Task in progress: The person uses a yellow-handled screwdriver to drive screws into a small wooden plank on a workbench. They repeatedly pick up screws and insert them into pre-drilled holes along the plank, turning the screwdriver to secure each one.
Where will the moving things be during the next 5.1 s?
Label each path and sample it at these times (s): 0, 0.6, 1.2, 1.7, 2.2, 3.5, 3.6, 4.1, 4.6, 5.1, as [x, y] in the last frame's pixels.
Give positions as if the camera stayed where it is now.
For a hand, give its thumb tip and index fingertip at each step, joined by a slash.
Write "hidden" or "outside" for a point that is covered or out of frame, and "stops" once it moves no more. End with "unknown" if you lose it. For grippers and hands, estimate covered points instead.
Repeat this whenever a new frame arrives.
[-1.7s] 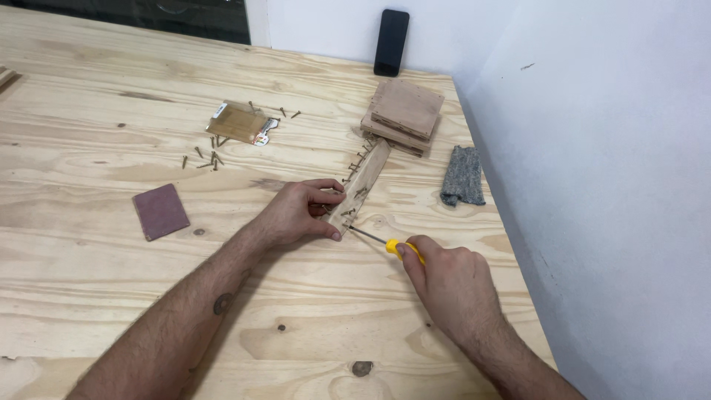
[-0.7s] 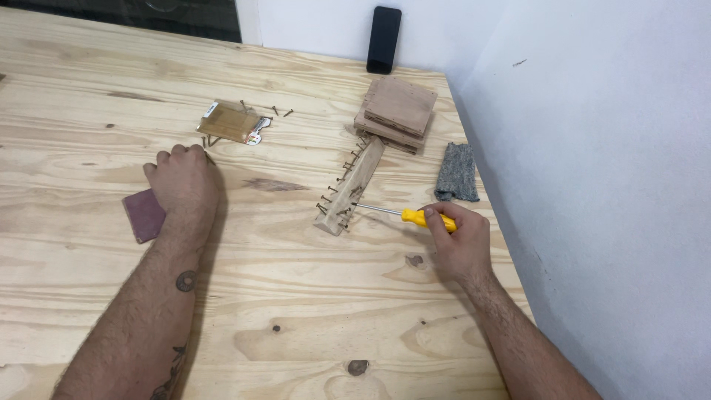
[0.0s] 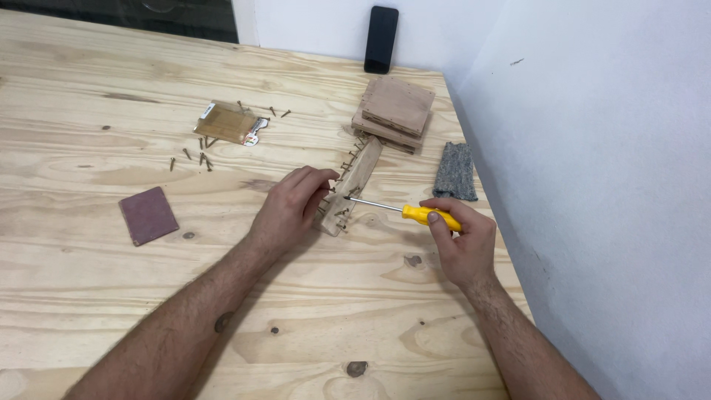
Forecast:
yellow-handled screwdriver: [405, 211] [403, 210] [401, 210] [406, 216] [422, 220] [412, 222] stops
brass screw: [336, 192] [338, 196] [336, 196] [345, 195] [356, 213] [349, 220] stops
left hand: [328, 189]/[338, 178] [333, 195]/[339, 188] [333, 195]/[336, 188] [343, 209]/[339, 156] [326, 233]/[335, 186] [334, 238]/[336, 191] [334, 239]/[335, 193] [334, 242]/[337, 201] stops
right hand: [434, 212]/[426, 204] [431, 213]/[422, 203] [420, 221]/[410, 201] [418, 223]/[408, 214] [436, 225]/[429, 217] [427, 229]/[421, 215] stops

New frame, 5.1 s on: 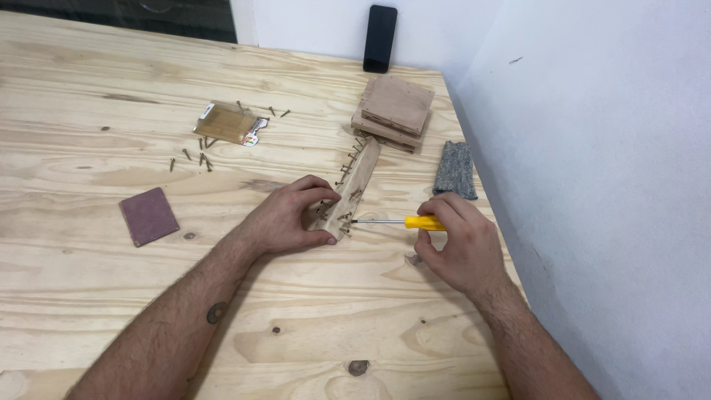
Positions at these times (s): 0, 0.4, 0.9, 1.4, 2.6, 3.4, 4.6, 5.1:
right hand: [426, 231]/[421, 215] [420, 230]/[418, 220] [430, 217]/[435, 204] [435, 221]/[440, 215] [432, 210]/[427, 204] [439, 201]/[443, 214] [429, 199]/[442, 215] [415, 219]/[420, 209]

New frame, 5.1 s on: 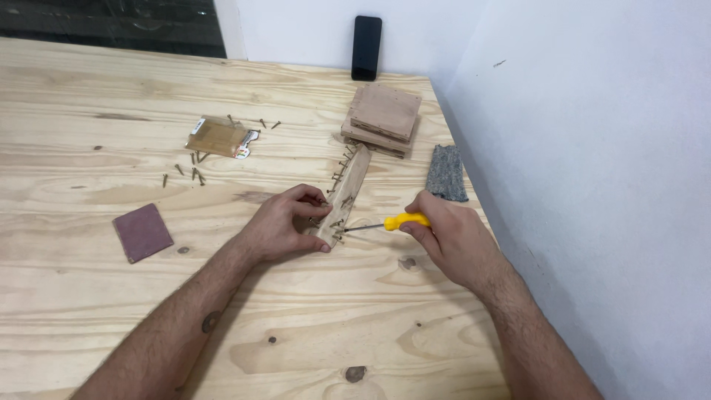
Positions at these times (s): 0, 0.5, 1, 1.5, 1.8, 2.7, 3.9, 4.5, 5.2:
yellow-handled screwdriver: [389, 223] [392, 223] [392, 225] [419, 210] [441, 183] [376, 228] [401, 207] [411, 200] [405, 206]
narrow wooden plank studded with screws: [344, 196] [344, 195] [344, 195] [349, 198] [342, 225] [350, 243] [333, 206] [336, 197] [344, 213]
left hand: [326, 252]/[331, 213] [326, 253]/[330, 211] [327, 252]/[331, 211] [338, 247]/[335, 211] [343, 244]/[325, 236] [327, 216]/[331, 212] [300, 195]/[311, 184] [337, 222]/[312, 201] [352, 275]/[351, 205]
right hand: [405, 223]/[410, 213] [407, 204]/[423, 222] [403, 221]/[413, 219] [441, 203]/[437, 208] [435, 208]/[425, 194] [377, 243]/[371, 231] [414, 231]/[413, 215] [419, 220]/[421, 206] [421, 214]/[412, 204]

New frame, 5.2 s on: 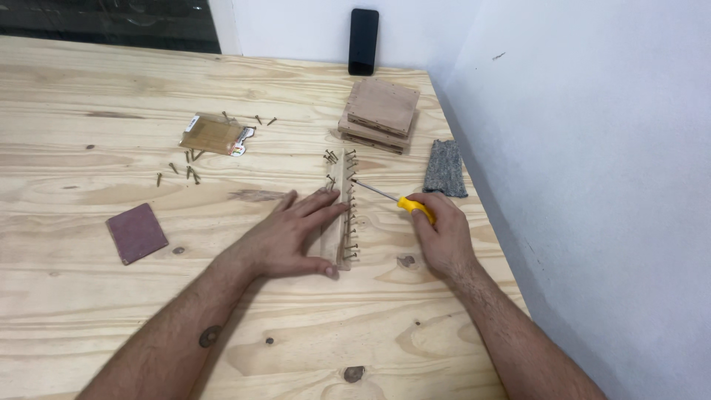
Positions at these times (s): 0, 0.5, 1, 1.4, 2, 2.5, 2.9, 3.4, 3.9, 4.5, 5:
yellow-handled screwdriver: [401, 202] [394, 215] [388, 209] [387, 208] [386, 210] [387, 209] [387, 211] [386, 212] [387, 208] [381, 210] [381, 213]
narrow wooden plank studded with screws: [339, 210] [323, 187] [322, 181] stops
brass screw: [351, 248] [331, 219] [328, 215] [328, 214] [327, 215] stops
brass screw: [351, 258] [324, 224] stops
left hand: [346, 273]/[346, 202] [321, 246]/[328, 195] [327, 237]/[328, 191] [328, 237]/[328, 191] [328, 238]/[328, 192] [329, 238]/[328, 191] [328, 237]/[328, 192] [328, 238]/[327, 191] [329, 238]/[328, 191] [322, 237]/[323, 191] [323, 238]/[321, 191]
right hand: [417, 210]/[408, 200] [415, 217]/[414, 196] [410, 208]/[416, 192] [408, 209]/[414, 194] [420, 199]/[417, 195] [432, 192]/[412, 202] [419, 207]/[415, 198] [430, 207]/[418, 207] [432, 205]/[414, 200] [423, 199]/[409, 209] [409, 215]/[411, 203]

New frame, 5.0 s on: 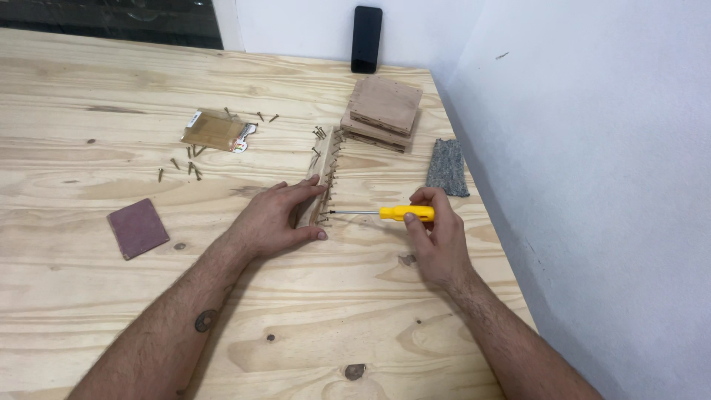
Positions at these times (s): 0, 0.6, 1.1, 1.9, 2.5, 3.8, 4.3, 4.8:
yellow-handled screwdriver: [383, 212] [386, 210] [392, 215] [397, 216] [392, 213] [386, 202] [394, 216] [390, 220]
brass screw: [325, 213] [325, 213] [329, 217] [337, 217] [331, 215] [205, 171] stops
left hand: [325, 236]/[324, 189] [327, 237]/[326, 186] [331, 240]/[330, 194] [338, 243]/[335, 199] [332, 218]/[331, 212] [316, 216]/[311, 185] [326, 246]/[324, 208] [324, 247]/[324, 207]
right hand: [412, 215]/[413, 202] [419, 204]/[408, 204] [425, 204]/[417, 200] [429, 203]/[419, 203] [419, 221]/[414, 201] [422, 203]/[412, 200] [429, 200]/[419, 207] [423, 200]/[415, 207]

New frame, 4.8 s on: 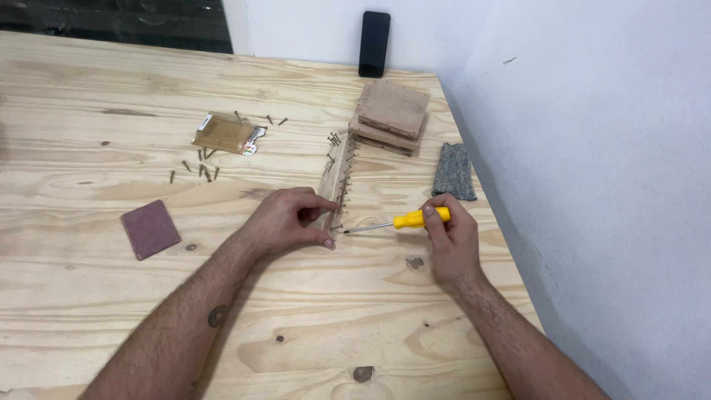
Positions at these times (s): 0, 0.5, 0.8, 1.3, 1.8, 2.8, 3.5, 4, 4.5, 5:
yellow-handled screwdriver: [398, 222] [400, 217] [398, 217] [395, 216] [394, 218] [400, 221] [400, 221] [399, 218] [400, 222] [417, 212]
left hand: [332, 249]/[332, 209] [333, 249]/[332, 209] [333, 248]/[333, 208] [333, 250]/[335, 207] [333, 249]/[334, 206] [335, 249]/[333, 207] [335, 249]/[333, 207] [335, 249]/[333, 207] [334, 238]/[336, 228] [345, 219]/[346, 216]
right hand: [431, 203]/[423, 210] [435, 202]/[425, 210] [433, 203]/[424, 210] [423, 204]/[422, 200] [431, 203]/[426, 208] [437, 201]/[422, 215] [428, 215]/[427, 201] [429, 205]/[419, 204] [428, 208]/[421, 212] [449, 198]/[439, 203]

